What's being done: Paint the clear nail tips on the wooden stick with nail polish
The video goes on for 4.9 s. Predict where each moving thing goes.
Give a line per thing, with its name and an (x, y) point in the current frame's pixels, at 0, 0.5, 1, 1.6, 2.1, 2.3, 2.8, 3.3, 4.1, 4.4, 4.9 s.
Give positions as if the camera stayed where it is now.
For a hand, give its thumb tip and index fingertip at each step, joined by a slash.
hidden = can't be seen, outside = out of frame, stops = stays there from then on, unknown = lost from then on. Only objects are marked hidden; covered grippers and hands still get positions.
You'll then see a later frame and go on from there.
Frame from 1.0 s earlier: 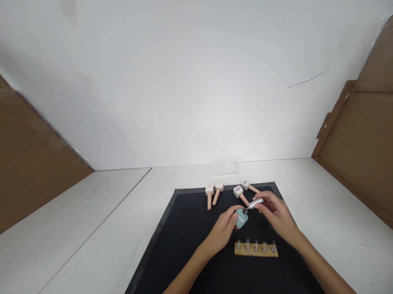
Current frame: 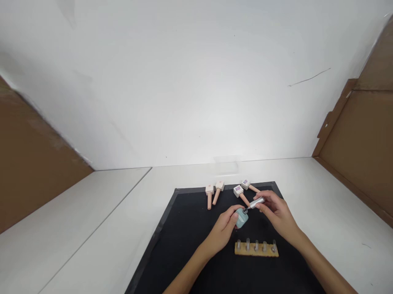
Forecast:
teal nail polish bottle: (241, 217) (239, 211) (240, 213) (234, 222) stops
silver nail polish brush cap: (256, 203) (263, 195) (267, 194) (267, 195) (272, 195) (275, 195) (279, 200) (263, 211) (276, 193) (269, 197) (286, 196)
wooden stick with clear nail tips: (257, 249) (257, 249) (257, 249) (257, 249) (257, 249) (257, 253) (248, 256) (234, 251) (243, 211) (239, 213) (259, 237)
left hand: (240, 210)/(247, 210) (238, 210)/(239, 207) (239, 215)/(237, 210) (230, 226)/(232, 220) (229, 270)/(232, 245) (236, 264)/(239, 251) (241, 219)/(242, 226) (242, 217)/(249, 234) (217, 217)/(228, 214) (220, 206)/(222, 214) (242, 227)/(244, 236)
right hand: (257, 203)/(255, 198) (264, 194)/(266, 189) (267, 189)/(268, 191) (268, 190)/(269, 192) (276, 191)/(273, 192) (280, 190)/(276, 196) (275, 197)/(271, 194) (255, 219)/(248, 207) (262, 209)/(270, 191) (257, 215)/(263, 193) (278, 196)/(273, 193)

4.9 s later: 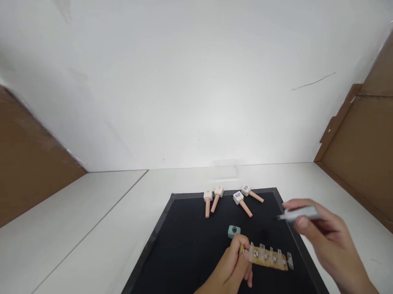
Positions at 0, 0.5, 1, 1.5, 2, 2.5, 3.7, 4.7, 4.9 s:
silver nail polish brush cap: (300, 215) (266, 240) (267, 237) (263, 239) (267, 235) (264, 244) (269, 230) (264, 234) (264, 242)
wooden stick with clear nail tips: (265, 257) (261, 259) (264, 260) (259, 259) (260, 252) (258, 251) (261, 252) (259, 254) (257, 257)
left hand: (247, 247)/(247, 255) (249, 247)/(248, 256) (247, 250)/(247, 257) (247, 253)/(248, 262) (246, 254)/(247, 261) (248, 254)/(251, 261) (247, 257)/(250, 262) (244, 255)/(245, 263) (244, 255)/(245, 262)
right hand: (291, 215)/(283, 210) (258, 244)/(256, 248) (256, 240)/(257, 243) (254, 243)/(257, 245) (256, 241)/(259, 244) (254, 248)/(262, 252) (257, 235)/(263, 239) (254, 239)/(259, 242) (254, 241)/(258, 242)

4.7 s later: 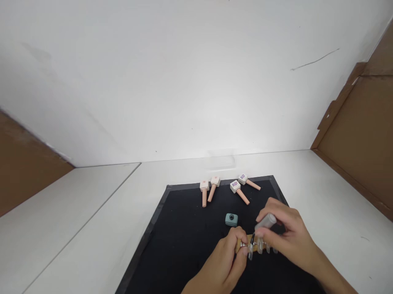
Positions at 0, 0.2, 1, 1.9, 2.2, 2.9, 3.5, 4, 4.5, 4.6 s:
silver nail polish brush cap: (265, 225) (265, 233) (270, 233) (275, 230) (270, 238) (271, 238) (275, 232) (271, 242) (277, 242) (272, 246)
wooden stick with clear nail tips: (259, 243) (257, 246) (262, 288) (259, 287) (258, 283) (260, 287) (263, 291) stops
left hand: (244, 246)/(245, 253) (243, 246)/(244, 252) (252, 261)/(249, 268) (249, 260)/(246, 267) (247, 259)/(248, 264) (250, 261)/(249, 268) (256, 265)/(250, 273) (259, 265)/(253, 270) stops
right hand: (255, 230)/(260, 233) (254, 232)/(258, 233) (267, 234)/(261, 240) (268, 232)/(266, 241) (266, 241)/(263, 249) (268, 238)/(263, 246) (269, 235)/(268, 244) (267, 244)/(269, 253) (270, 248)/(270, 257) (268, 250)/(268, 259)

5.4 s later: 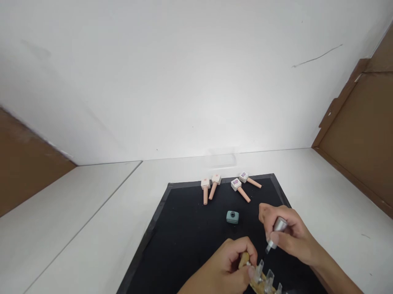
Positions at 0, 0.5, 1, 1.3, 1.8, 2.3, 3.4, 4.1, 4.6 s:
teal nail polish bottle: (233, 217) (233, 217) (233, 217) (233, 217) (233, 217) (233, 217) (238, 222) stops
silver nail polish brush cap: (276, 233) (273, 235) (281, 202) (282, 201) (281, 200) (279, 202) (253, 214) stops
wooden stick with clear nail tips: (264, 285) (263, 285) (274, 270) (268, 271) (261, 271) (257, 265) stops
left hand: (261, 266)/(249, 270) (259, 265)/(248, 269) (263, 267)/(251, 259) (262, 278)/(250, 258) (240, 285)/(238, 264) (219, 259)/(223, 246) (239, 230)/(237, 225) stops
right hand: (266, 237)/(271, 248) (267, 237)/(271, 248) (275, 197)/(277, 206) (275, 196)/(277, 204) (275, 195)/(276, 203) (272, 195)/(273, 205) (249, 220)/(246, 217) (249, 220)/(245, 217) (249, 216)/(246, 215)

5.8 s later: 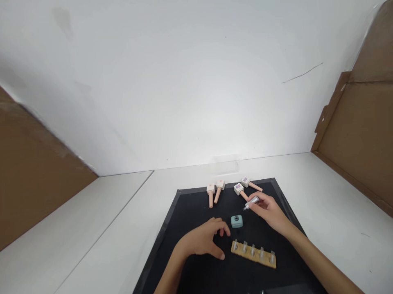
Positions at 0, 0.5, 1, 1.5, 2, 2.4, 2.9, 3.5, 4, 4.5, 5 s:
silver nail polish brush cap: (252, 203) (254, 199) (257, 194) (251, 202) (259, 203) (252, 220) (257, 216) (256, 219) (257, 221) (253, 221) (256, 215)
wooden stick with clear nail tips: (254, 254) (252, 254) (243, 218) (244, 223) (245, 244) (244, 248) (244, 248) stops
left hand: (221, 260)/(228, 239) (229, 259)/(233, 248) (230, 224)/(225, 214) (237, 224)/(233, 219) (239, 227)/(235, 232) (238, 235)/(235, 238) (239, 234)/(236, 238) (244, 242)/(240, 243) (246, 244)/(240, 243) (246, 243)/(240, 243) (243, 244)/(240, 241)
right hand: (247, 203)/(247, 204) (248, 200)/(249, 200) (257, 188)/(257, 196) (252, 194)/(256, 210) (258, 198)/(254, 203) (249, 218)/(247, 225) (251, 214)/(250, 222) (248, 217)/(252, 227) (248, 218)/(253, 227) (247, 218)/(251, 226) (248, 215)/(253, 223)

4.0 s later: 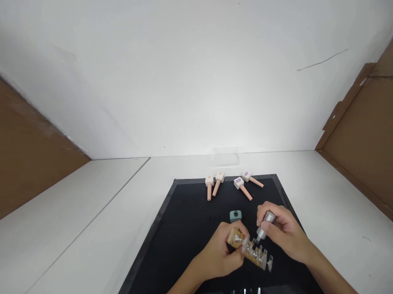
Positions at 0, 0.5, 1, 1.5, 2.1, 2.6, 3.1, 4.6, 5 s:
silver nail polish brush cap: (265, 225) (261, 225) (264, 218) (263, 228) (263, 220) (260, 222) (263, 216) (258, 227) (258, 228)
wooden stick with clear nail tips: (249, 251) (249, 249) (249, 248) (247, 248) (245, 244) (245, 244) (244, 250) (241, 253) (241, 253)
left hand: (250, 249)/(244, 247) (251, 248)/(244, 247) (247, 248)/(243, 244) (245, 245)/(241, 242) (246, 235)/(237, 235) (243, 233)/(237, 235) (240, 228)/(238, 230) (237, 231)/(239, 235) (236, 230)/(238, 233)
right hand: (255, 221)/(260, 231) (253, 221)/(258, 230) (255, 217)/(260, 227) (256, 222)/(259, 231) (257, 218)/(256, 225) (255, 219)/(255, 225) (257, 216)/(254, 220) (255, 230)/(252, 234) (256, 232)/(252, 236)

